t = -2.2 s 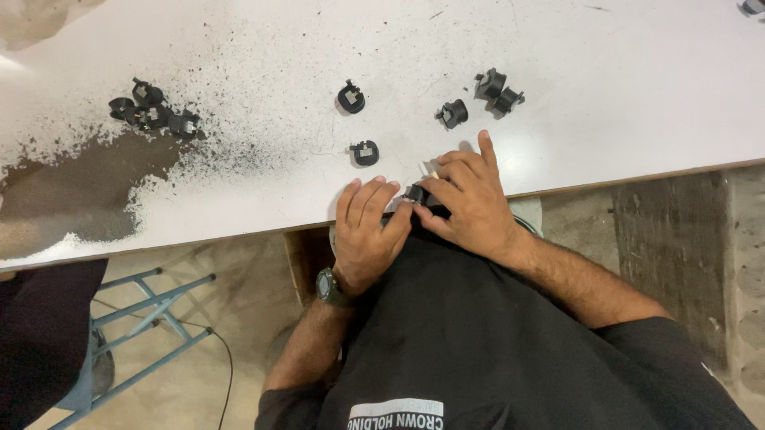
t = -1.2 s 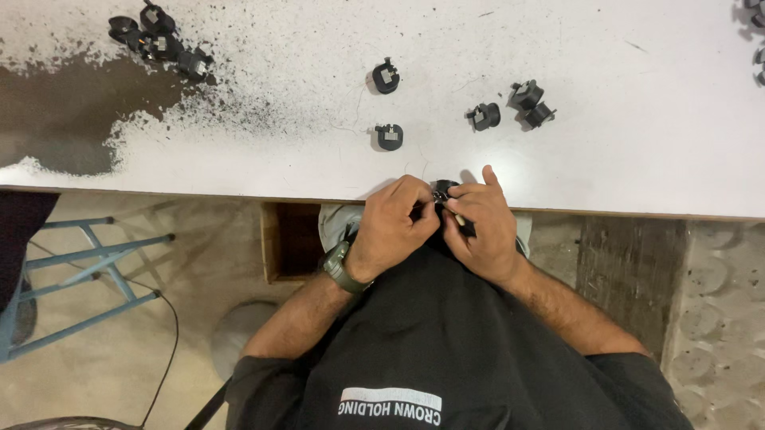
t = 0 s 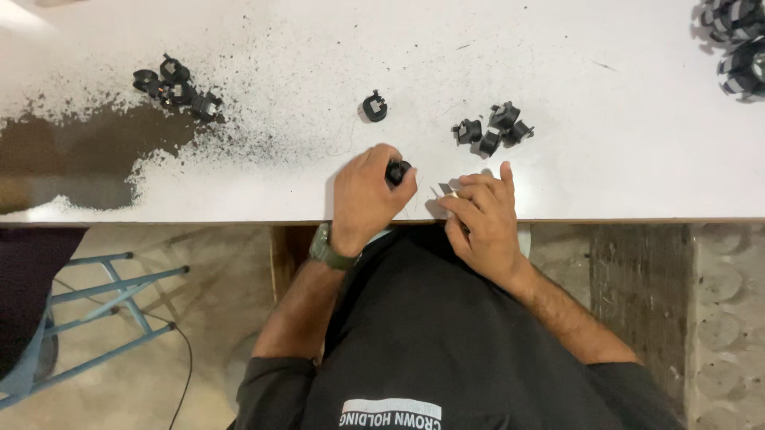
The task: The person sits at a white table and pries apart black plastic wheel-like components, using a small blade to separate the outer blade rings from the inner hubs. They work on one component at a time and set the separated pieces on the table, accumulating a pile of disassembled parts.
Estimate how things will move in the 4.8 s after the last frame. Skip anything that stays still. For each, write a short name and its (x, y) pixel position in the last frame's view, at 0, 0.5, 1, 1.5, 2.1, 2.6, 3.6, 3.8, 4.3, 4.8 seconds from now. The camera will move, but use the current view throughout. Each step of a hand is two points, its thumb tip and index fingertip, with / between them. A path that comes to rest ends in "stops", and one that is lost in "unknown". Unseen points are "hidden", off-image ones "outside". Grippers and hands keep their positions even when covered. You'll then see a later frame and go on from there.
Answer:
small blade with taped handle: (447, 191) (442, 185) (440, 230) (435, 230) (430, 225) (431, 219) (438, 188) (439, 190) (435, 188) (452, 185)
black plastic wheel component: (397, 172) (429, 201) (424, 206) (423, 205) (422, 204) (418, 201) (421, 207) (421, 207) (421, 209) (428, 202)
left hand: (416, 170)/(395, 163) (419, 213)/(416, 202) (411, 220)/(411, 212) (416, 219)/(414, 223) (412, 217)/(412, 214) (409, 216)/(404, 208) (407, 213)/(406, 208) (405, 213)/(402, 211) (410, 210)/(409, 204) (410, 210)/(408, 203)
right hand: (448, 212)/(440, 200) (426, 218)/(435, 195) (435, 231)/(438, 221) (431, 229)/(432, 221) (431, 230)/(432, 229) (437, 224)/(432, 219) (423, 223)/(431, 199) (423, 222)/(433, 201) (426, 223)/(432, 201) (438, 220)/(442, 197)

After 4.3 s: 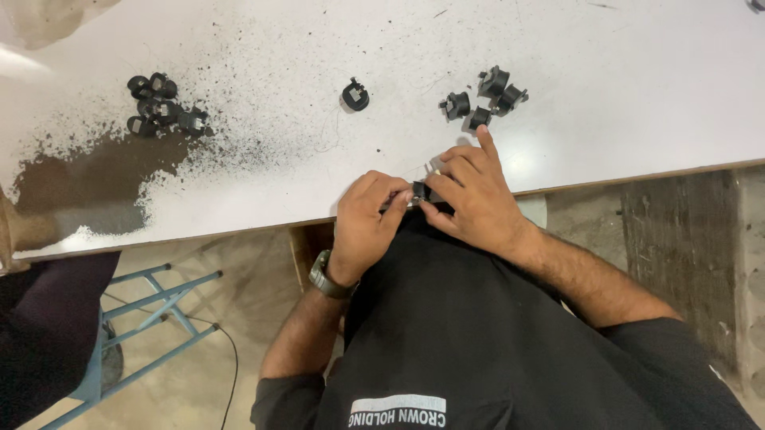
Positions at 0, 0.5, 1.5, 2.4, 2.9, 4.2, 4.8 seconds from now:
small blade with taped handle: (432, 168) (449, 162) (444, 207) (446, 154) (443, 159) (439, 203) (436, 205)
black plastic wheel component: (418, 192) (416, 186) (411, 181) (454, 123) stops
black plastic wheel component: (355, 96) (355, 96) (355, 96) (408, 160) (424, 182) (417, 180) (416, 181)
left hand: (408, 195)/(406, 189) (408, 195)/(404, 188) (416, 194)/(409, 190) (423, 167)/(405, 150) (407, 197)/(402, 191) (407, 196)/(407, 186) (405, 201)/(404, 196)
right hand: (427, 206)/(430, 182) (439, 201)/(439, 176) (437, 205)/(436, 198) (434, 197)/(436, 168) (428, 197)/(435, 174) (434, 204)/(431, 192) (431, 205)/(427, 194)

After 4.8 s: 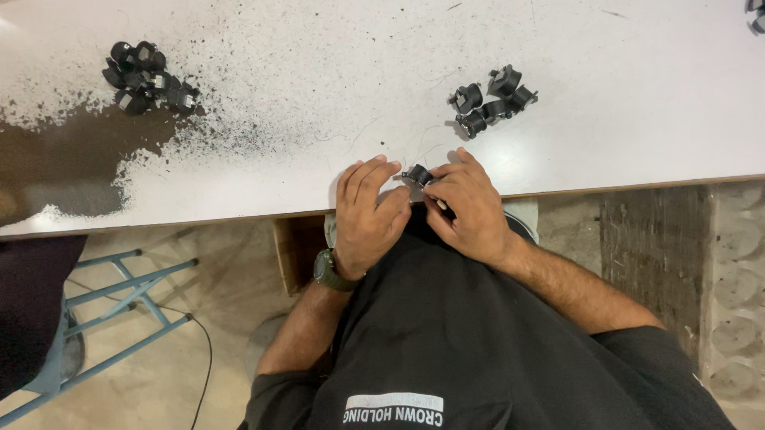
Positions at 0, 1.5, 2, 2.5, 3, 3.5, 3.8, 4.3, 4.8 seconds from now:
small blade with taped handle: (436, 202) (443, 185) (439, 155) (437, 158) (438, 207) (430, 203) (499, 118) (459, 90) (620, 41)
black plastic wheel component: (495, 111) (495, 111) (495, 111) (495, 111) (495, 111) (495, 111) (495, 111) (542, 83) hidden
black plastic wheel component: (418, 177) (422, 176) (417, 178) (419, 182) (426, 184) (427, 183) (474, 118) hidden hidden
black plastic wheel component: (467, 98) (467, 98) (467, 98) (467, 98) (467, 98) (467, 98) (467, 98) (469, 53) hidden
black plastic wheel component: (504, 81) (504, 81) (504, 81) (504, 81) (504, 81) (504, 81) (504, 81) (532, 21) hidden
black plastic wheel component: (521, 99) (521, 99) (521, 99) (521, 99) (521, 99) (521, 99) (521, 99) (567, 83) hidden
bunch of black plastic wheel components: (146, 80) (146, 80) (146, 80) (146, 80) (146, 80) (146, 80) (146, 80) (194, 74) (313, 89)
left hand: (405, 197)/(405, 191) (405, 187)/(396, 167) (396, 189)/(395, 182) (403, 184)/(402, 177) (408, 195)/(403, 194) (410, 195)/(406, 191) (331, 143)/(315, 129) (229, 51)/(198, 15) (341, 87)/(317, 52)
right hand: (430, 202)/(428, 191) (446, 199)/(436, 191) (423, 192)/(432, 170) (425, 197)/(431, 173) (435, 209)/(434, 202) (436, 205)/(432, 200) (494, 131)/(501, 125) (456, 99)/(459, 77) (621, 50)/(631, 44)

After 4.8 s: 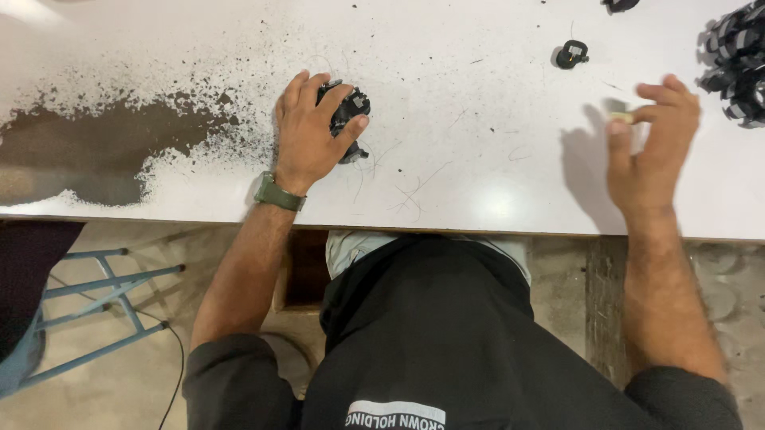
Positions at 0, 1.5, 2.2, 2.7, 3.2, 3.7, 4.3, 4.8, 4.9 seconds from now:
small blade with taped handle: (618, 112) (379, 256) (462, 181) (458, 189) (467, 192) (451, 230) (449, 233) stops
bunch of black plastic wheel components: (342, 117) (400, 124) stops
black plastic wheel component: hidden (283, 188) (441, 207) (443, 209) (441, 204) (440, 206) stops
left hand: (368, 118)/(351, 86) (282, 200)/(270, 165) (430, 217)/(442, 196) (422, 228)/(430, 219) (419, 250)/(408, 233) (424, 217)/(424, 207) (426, 224)/(429, 219) (422, 223)/(422, 218) (423, 220)/(423, 216)
right hand: (618, 120)/(627, 116) (392, 254)/(390, 248) (456, 226)/(457, 196) (443, 226)/(453, 203) (456, 218)/(463, 204) (446, 228)/(453, 219) (442, 233)/(448, 224) (445, 233)/(449, 229) (440, 238)/(448, 235)

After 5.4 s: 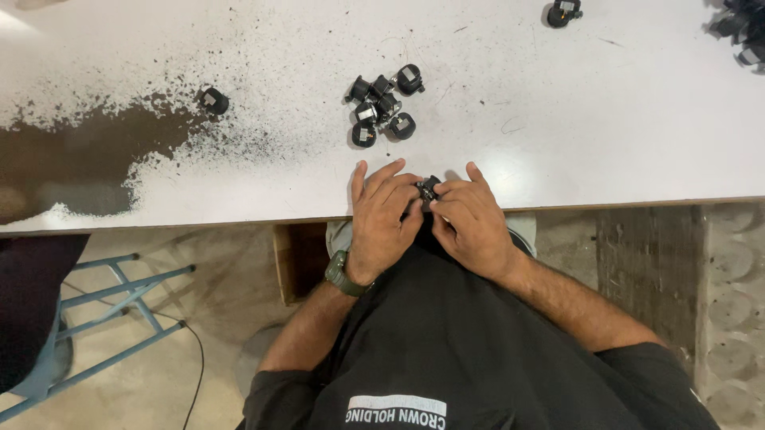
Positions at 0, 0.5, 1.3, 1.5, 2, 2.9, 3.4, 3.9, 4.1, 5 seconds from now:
small blade with taped handle: (435, 208) (456, 157) (439, 173) (441, 172) (439, 214) (445, 209) (461, 176) (458, 174) (438, 167) (443, 217)
black plastic wheel component: (429, 189) (431, 185) (428, 199) (427, 198) (435, 197) (441, 190) (453, 165) (484, 124) stops
black plastic wheel component: (402, 125) (402, 125) (402, 125) (402, 125) (402, 125) (402, 125) (402, 125) (413, 164) (423, 191) (426, 194)
left hand: (415, 202)/(417, 197) (416, 195)/(410, 166) (412, 201)/(412, 192) (407, 206)/(407, 196) (421, 206)/(415, 204) (427, 201)/(422, 197) (420, 173)/(399, 184) (421, 174)/(405, 157) (423, 206)/(416, 185) (414, 210)/(413, 200)
right hand: (438, 212)/(436, 207) (440, 201)/(446, 171) (432, 214)/(434, 186) (431, 213)/(435, 187) (440, 220)/(443, 211) (447, 211)/(447, 204) (458, 187)/(462, 180) (464, 199)/(454, 185) (431, 214)/(432, 182) (438, 219)/(436, 209)

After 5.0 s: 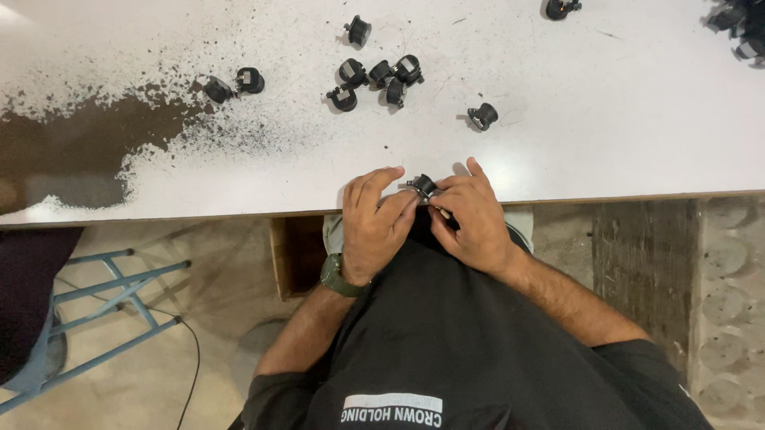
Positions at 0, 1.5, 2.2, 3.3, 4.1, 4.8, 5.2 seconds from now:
small blade with taped handle: (440, 210) (430, 202) (435, 164) (436, 168) (431, 207) stops
right hand: (435, 213)/(434, 202) (430, 206)/(429, 200) (422, 201)/(427, 178) (426, 204)/(432, 180) (434, 211)/(435, 206) (436, 211)/(439, 205) (431, 211)/(433, 206)

